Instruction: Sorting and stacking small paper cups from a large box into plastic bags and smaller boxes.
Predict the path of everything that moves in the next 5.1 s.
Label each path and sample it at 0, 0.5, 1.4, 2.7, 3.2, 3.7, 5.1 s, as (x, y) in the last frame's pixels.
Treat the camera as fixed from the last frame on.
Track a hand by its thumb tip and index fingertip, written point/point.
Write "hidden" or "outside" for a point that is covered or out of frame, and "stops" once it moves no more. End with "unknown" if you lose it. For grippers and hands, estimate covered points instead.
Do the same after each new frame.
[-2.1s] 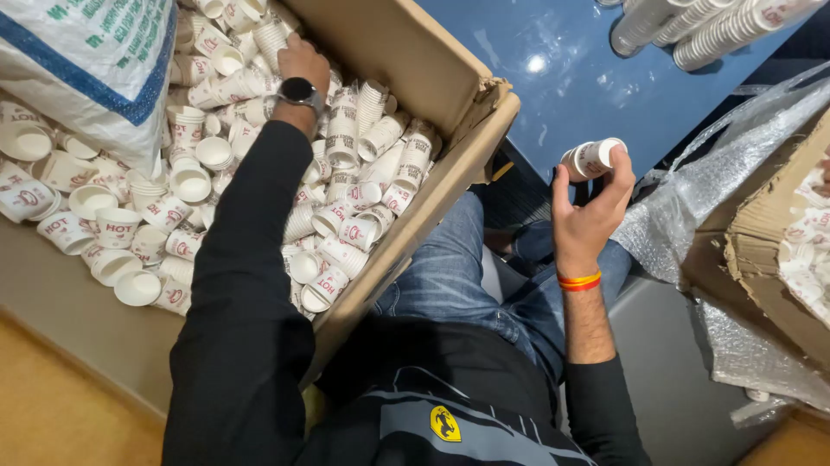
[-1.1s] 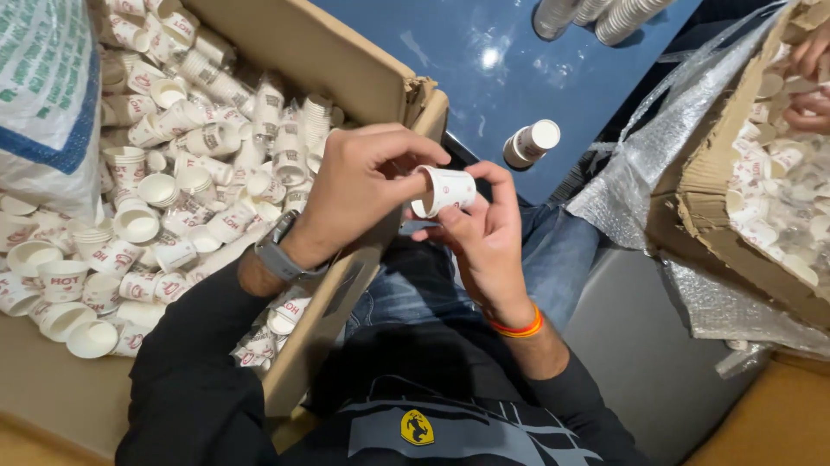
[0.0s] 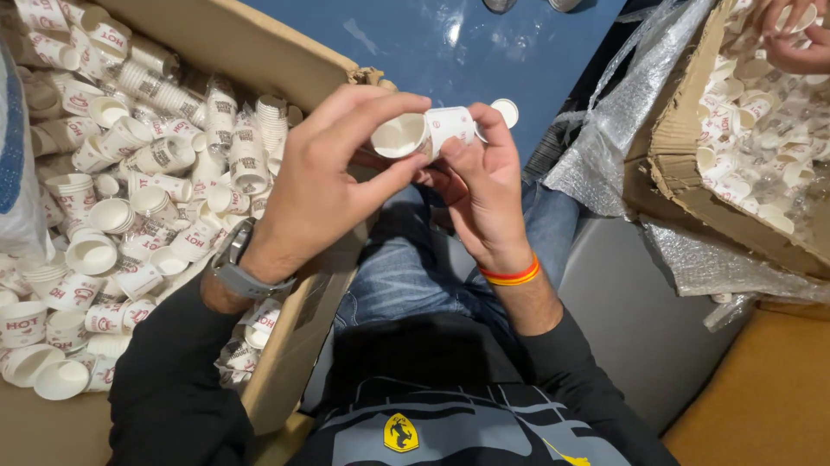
tall stack of paper cups: (501, 116) (501, 116) (478, 122) (500, 126) (500, 126) (500, 126) (489, 122)
few nested paper cups: hidden hidden hidden hidden (252, 156) (412, 197) hidden
left hand: (421, 160)/(418, 99) (426, 172)/(427, 99) (216, 173)/(192, 135) (292, 234)/(296, 205) (273, 183)/(255, 144) (394, 214)/(404, 162) (318, 61)/(316, 44)
right hand: (462, 139)/(466, 108) (472, 144)/(507, 109) (458, 127)/(472, 84) (528, 129)/(538, 102) (482, 173)/(510, 145) (438, 234)/(460, 186) (469, 140)/(504, 105)

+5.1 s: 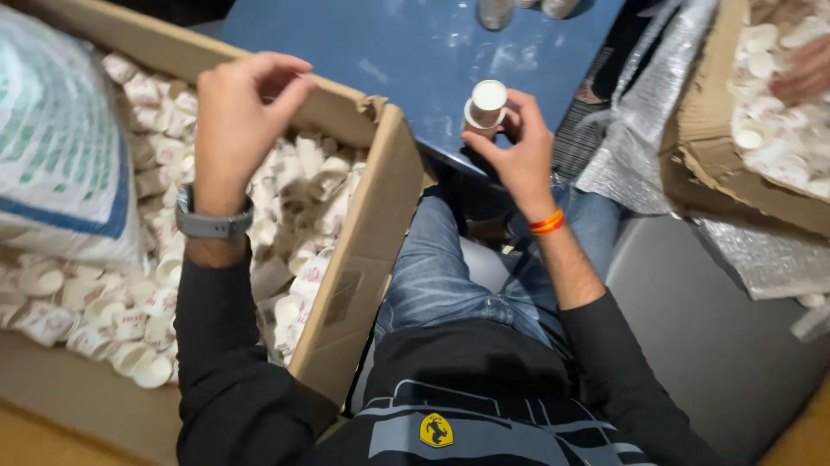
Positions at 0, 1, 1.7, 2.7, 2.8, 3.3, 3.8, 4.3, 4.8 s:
tall stack of paper cups: (484, 114) (482, 116) (493, 120) (523, 26) (524, 18) (509, 114) (505, 131) stops
white paper cup: hidden hidden hidden hidden hidden hidden hidden (385, 205) (542, 112)
left hand: (306, 82)/(303, 67) (231, 162)/(235, 166) (246, 96)/(247, 77) (485, 39)/(478, 43) (496, 55)/(486, 55) (201, 99)/(195, 91) (185, 188)/(183, 179) (352, 206)/(395, 182) (424, 276)/(440, 224)
right hand: (466, 134)/(496, 94) (465, 134)/(496, 97) (475, 139)/(509, 103) (498, 58)/(530, 29) (501, 47)/(531, 22) (486, 139)/(515, 120) (505, 190)/(548, 157) (380, 281)/(409, 235) (515, 124)/(543, 88)

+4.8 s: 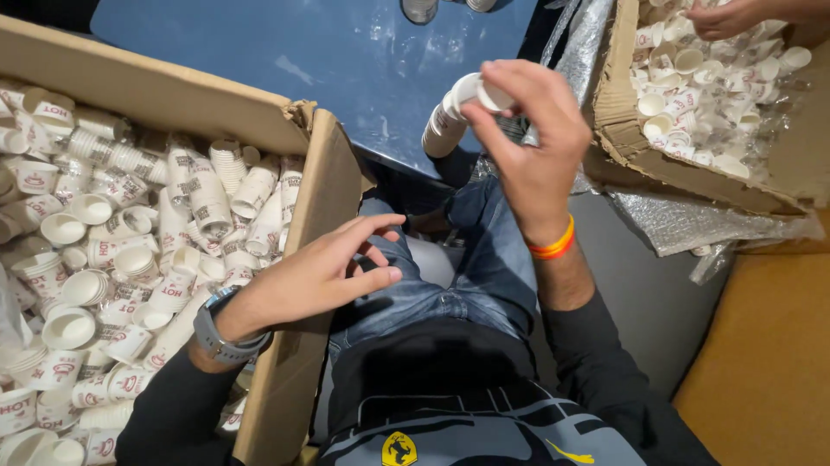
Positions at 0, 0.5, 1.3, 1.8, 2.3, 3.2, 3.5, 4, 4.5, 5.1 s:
tall stack of paper cups: (449, 119) (435, 73) (444, 95) (441, 118) (426, 126) stops
white paper cup: (490, 93) (440, 23) hidden hidden hidden hidden hidden hidden hidden hidden
clear plastic sleeve: hidden hidden hidden hidden hidden (619, 207) (608, 193) (572, 237) (485, 258) (514, 233)
left hand: (393, 272)/(399, 217) (395, 279)/(404, 232) (400, 275)/(411, 235) (405, 269)/(416, 238) (406, 275)/(413, 248) (567, 222)/(574, 197) (559, 192)/(549, 178) (551, 216)/(514, 208) (529, 247)/(501, 243) (520, 204)/(496, 206)
right hand: (465, 107)/(490, 68) (425, 40)/outside (434, 112)/(468, 65) (436, 154)/(468, 98) (724, 99)/(761, 96) (683, 206)/(664, 219) (670, 190)/(642, 203) (598, 208)/(605, 196) (527, 253)/(534, 232) (532, 248)/(535, 228)

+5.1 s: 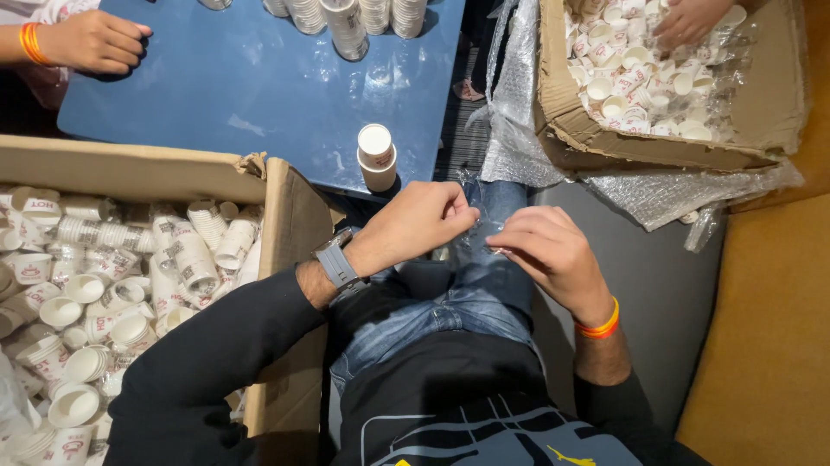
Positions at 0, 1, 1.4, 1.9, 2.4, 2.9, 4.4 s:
tall stack of paper cups: (376, 157) (376, 157) (376, 157) (360, 155) (351, 167) (305, 159) (323, 125)
clear plastic sleeve: (477, 243) (357, 105) (363, 105) (350, 127) (353, 154) (299, 153) (329, 125)
left hand: (477, 214)/(458, 219) (318, 152)/(318, 131) (318, 121)/(307, 101) (336, 156)/(338, 145) (340, 151)/(342, 137) (385, 177)/(380, 147) (328, 146)/(306, 87)
right hand: (497, 254)/(494, 235) (391, 146)/(387, 142) (381, 117)/(376, 118) (377, 138)/(372, 143) (378, 155)/(374, 157) (396, 151)/(380, 154) (395, 186)/(412, 129)

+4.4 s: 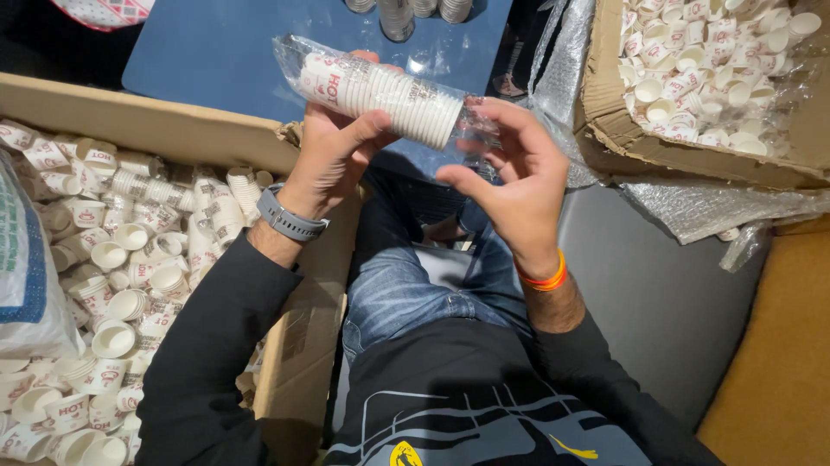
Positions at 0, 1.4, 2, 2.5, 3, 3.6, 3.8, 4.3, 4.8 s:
tall stack of paper cups: (380, 98) (397, 114) (393, 120) (427, 55) outside (412, 3) stops
clear plastic sleeve: (385, 100) (397, 113) (391, 116) (427, 55) outside (412, 3) stops
left hand: (385, 119)/(369, 58) (373, 110)/(378, 68) (406, 131)/(390, 83) (410, 157)/(376, 88) (410, 167)/(402, 132) outside outside (202, 122)/(185, 121) (117, 289)/(101, 261)
right hand: (451, 166)/(476, 109) (463, 158)/(466, 152) (440, 172)/(449, 133) (414, 91)/(437, 48) (413, 24)/(453, 10) (302, 351)/(324, 304) (258, 390)/(277, 359) (384, 328)/(392, 321) (396, 327)/(403, 322)

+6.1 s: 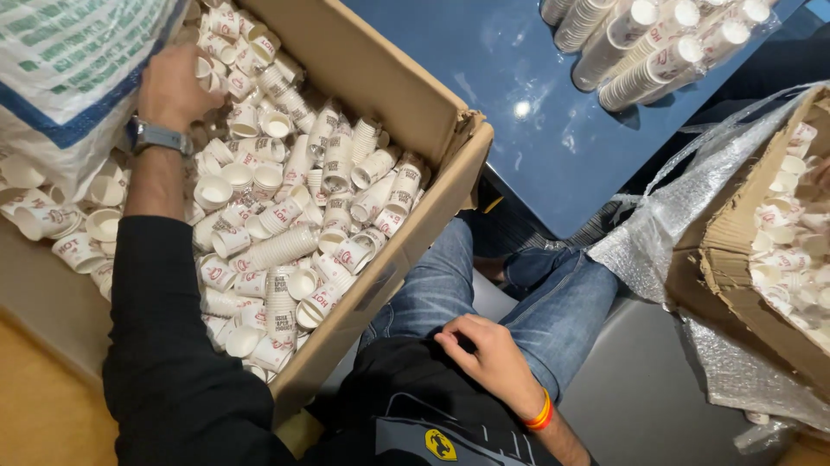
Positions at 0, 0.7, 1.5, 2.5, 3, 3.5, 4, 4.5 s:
handful of nested paper cups: (207, 75) (495, 222) (498, 217) (493, 223) (493, 228) (491, 224) (493, 225) (472, 230)
short stack of paper cups: hidden (533, 242) (603, 203) stops
white paper cup: hidden hidden (529, 225) (589, 225) hidden hidden hidden hidden
white paper cup: hidden hidden hidden (515, 229) (515, 235) (621, 203) hidden hidden
white paper cup: hidden hidden hidden hidden hidden (514, 229) (515, 232) (578, 200)
left hand: (223, 98)/(206, 63) (494, 242)/(509, 212) (499, 233)/(521, 204) (495, 240)/(505, 213) (493, 243)/(506, 215) (493, 250)/(509, 217) (491, 250)/(507, 217) (482, 192)/(489, 218)
right hand: (439, 340)/(447, 337) (510, 252)/(543, 218) (548, 248)/(570, 212) (573, 238)/(608, 210) (555, 235)/(627, 199) (592, 213)/(628, 205) (512, 256)/(551, 227) (554, 213)/(581, 200)

